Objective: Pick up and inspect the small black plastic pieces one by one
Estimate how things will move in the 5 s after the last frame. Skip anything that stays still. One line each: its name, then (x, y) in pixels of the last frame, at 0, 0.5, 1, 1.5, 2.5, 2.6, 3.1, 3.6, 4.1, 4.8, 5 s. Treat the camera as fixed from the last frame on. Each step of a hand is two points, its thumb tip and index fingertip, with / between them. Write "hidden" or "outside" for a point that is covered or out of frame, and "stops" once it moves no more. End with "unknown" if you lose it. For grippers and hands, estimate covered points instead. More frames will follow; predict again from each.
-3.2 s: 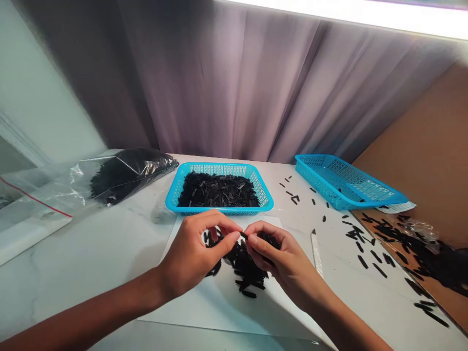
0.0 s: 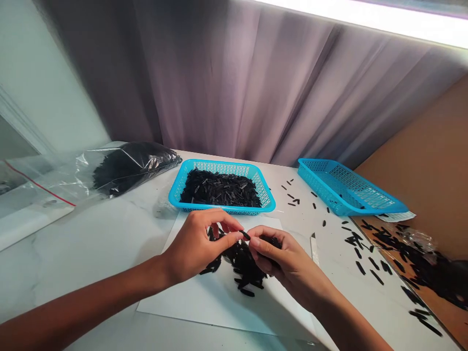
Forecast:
handful of black plastic pieces: (271, 245) (273, 243) (277, 244) (278, 244) (278, 252) (279, 252) (266, 256) (259, 264) (262, 263) (272, 249) (273, 250)
small black plastic piece: (246, 235) (248, 238) (248, 237) (248, 238) (252, 241) (253, 242) hidden hidden hidden hidden hidden
left hand: (241, 233)/(243, 235) (241, 238)/(245, 239) (240, 236)/(246, 236) (244, 241)/(248, 240) (246, 241)/(247, 240) (247, 243)/(248, 244) (234, 217)/(237, 204) (241, 253)/(246, 256) (235, 239)/(240, 240) (239, 239)/(241, 238) (241, 240)/(244, 239)
right hand: (249, 235)/(247, 246) (251, 237)/(249, 243) (254, 233)/(256, 248) (255, 234)/(258, 252) (252, 243)/(246, 243) (253, 245)/(246, 244) (255, 227)/(244, 236) (248, 233)/(235, 244) (246, 237)/(241, 249) (248, 239)/(242, 242) (248, 241)/(242, 240)

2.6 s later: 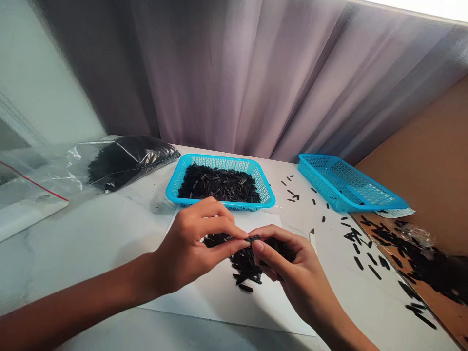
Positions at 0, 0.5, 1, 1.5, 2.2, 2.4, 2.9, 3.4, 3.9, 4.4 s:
handful of black plastic pieces: (279, 249) (266, 253) (258, 260) (261, 259) (272, 245) (273, 246) (274, 245) (276, 245) (261, 261) (268, 248)
small black plastic piece: hidden hidden hidden (241, 235) (243, 235) (244, 235) (245, 234) (241, 222) hidden hidden
left hand: (247, 239)/(247, 240) (233, 213)/(237, 199) (240, 249)/(245, 252) (234, 235)/(239, 236) (238, 235)/(240, 234) (240, 236)/(243, 235) (239, 234)/(243, 236) (230, 217)/(230, 225) (247, 257)/(250, 255) (240, 235)/(241, 240)
right hand: (253, 241)/(246, 240) (255, 222)/(243, 232) (247, 229)/(234, 240) (246, 232)/(240, 245) (247, 235)/(241, 237) (247, 237)/(242, 236) (249, 236)/(243, 238) (251, 233)/(243, 233) (251, 227)/(233, 232) (247, 234)/(243, 239)

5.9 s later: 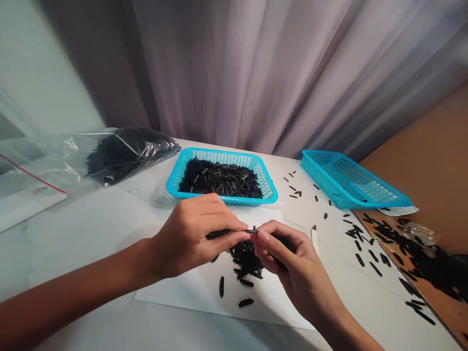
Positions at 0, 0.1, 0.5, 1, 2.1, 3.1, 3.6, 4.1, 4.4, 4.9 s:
handful of black plastic pieces: (284, 248) (284, 247) (284, 247) (285, 250) (285, 249) (265, 260) (279, 240) (282, 239) stops
small black plastic piece: (251, 231) (251, 231) (252, 232) (254, 238) (255, 247) hidden hidden hidden hidden hidden
left hand: (248, 235)/(249, 232) (247, 236)/(249, 233) (250, 239)/(250, 235) (250, 247)/(251, 245) (255, 256)/(249, 251) (242, 238)/(243, 243) (243, 232)/(245, 230) (244, 229)/(246, 231) (247, 233)/(246, 235) (247, 232)/(250, 235)
right hand: (257, 230)/(257, 249) (257, 230)/(256, 248) (258, 230)/(257, 248) (258, 231)/(256, 248) (257, 238)/(252, 244) (250, 225)/(235, 238) (253, 230)/(248, 231) (255, 232)/(251, 232) (254, 231)/(249, 232) (255, 233)/(254, 233)

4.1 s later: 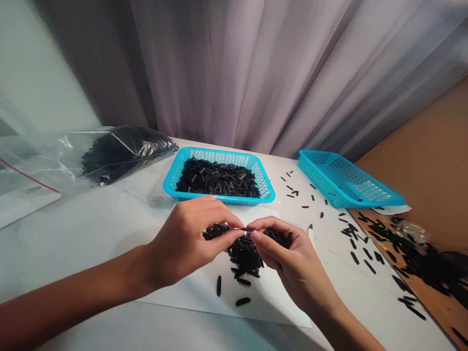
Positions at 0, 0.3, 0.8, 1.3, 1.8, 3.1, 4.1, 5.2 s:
handful of black plastic pieces: (279, 238) (279, 239) (281, 239) (280, 239) (255, 263) (275, 241) (256, 267) (276, 249)
small black plastic piece: (248, 229) (249, 231) (250, 232) (243, 216) hidden hidden hidden hidden
left hand: (241, 229)/(243, 230) (244, 233)/(243, 234) (244, 232)/(247, 234) (235, 209)/(234, 212) (243, 263)/(249, 261) (241, 230)/(244, 227) (245, 254)/(243, 262) (244, 231)/(246, 228)
right hand: (252, 231)/(248, 232) (251, 231)/(247, 232) (252, 232)/(251, 232) (253, 229)/(249, 226) (257, 220)/(229, 240) (250, 231)/(244, 233) (247, 226)/(245, 260) (254, 224)/(254, 246)

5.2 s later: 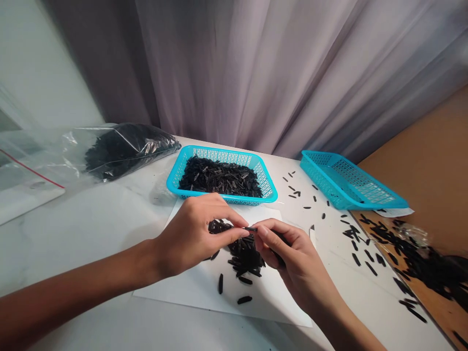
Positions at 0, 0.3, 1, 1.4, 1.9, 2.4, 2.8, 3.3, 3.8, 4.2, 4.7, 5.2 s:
handful of black plastic pieces: (279, 249) (280, 249) (265, 253) (260, 248) (277, 240) (280, 241) (280, 241) (281, 244) (281, 241) (282, 246) (258, 254) (251, 257)
left hand: (247, 230)/(250, 227) (249, 232)/(251, 230) (217, 180)/(218, 163) (243, 235)/(242, 240) (242, 229)/(243, 224) (242, 228)/(244, 227) (244, 230)/(244, 225) (246, 231)/(245, 229) (245, 230)/(247, 231) (248, 236)/(246, 234) (260, 273)/(264, 232) (230, 281)/(241, 213)
right hand: (258, 223)/(257, 245) (259, 223)/(259, 249) (251, 229)/(237, 226) (242, 236)/(232, 237) (253, 229)/(247, 230) (254, 230)/(249, 231) (256, 229)/(251, 239) (256, 227)/(254, 247) (256, 231)/(251, 235) (257, 229)/(253, 245) (262, 217)/(245, 228) (278, 208)/(244, 203)

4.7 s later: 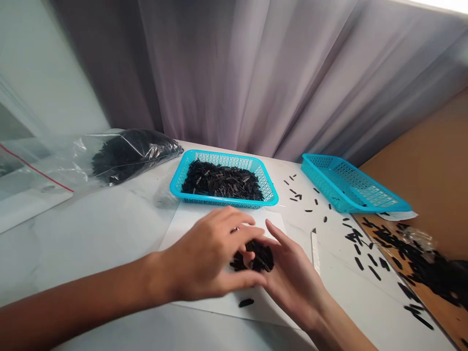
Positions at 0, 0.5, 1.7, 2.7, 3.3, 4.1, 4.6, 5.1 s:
handful of black plastic pieces: hidden hidden (247, 241) (249, 250) (249, 254) (249, 254) (258, 249) (262, 250)
left hand: (261, 275)/(264, 235) (232, 283)/(242, 216) (223, 227)/(226, 220) (229, 234)/(225, 234) (225, 239)/(227, 237) (227, 240)/(227, 239) (229, 190)/(233, 179) (246, 236)/(250, 236)
right hand: (263, 219)/(246, 230) (278, 211)/(245, 206) (234, 220)/(236, 225) (237, 223)/(233, 240) (234, 227)/(228, 243) (237, 225)/(234, 247) (248, 216)/(243, 227) (252, 216)/(244, 232)

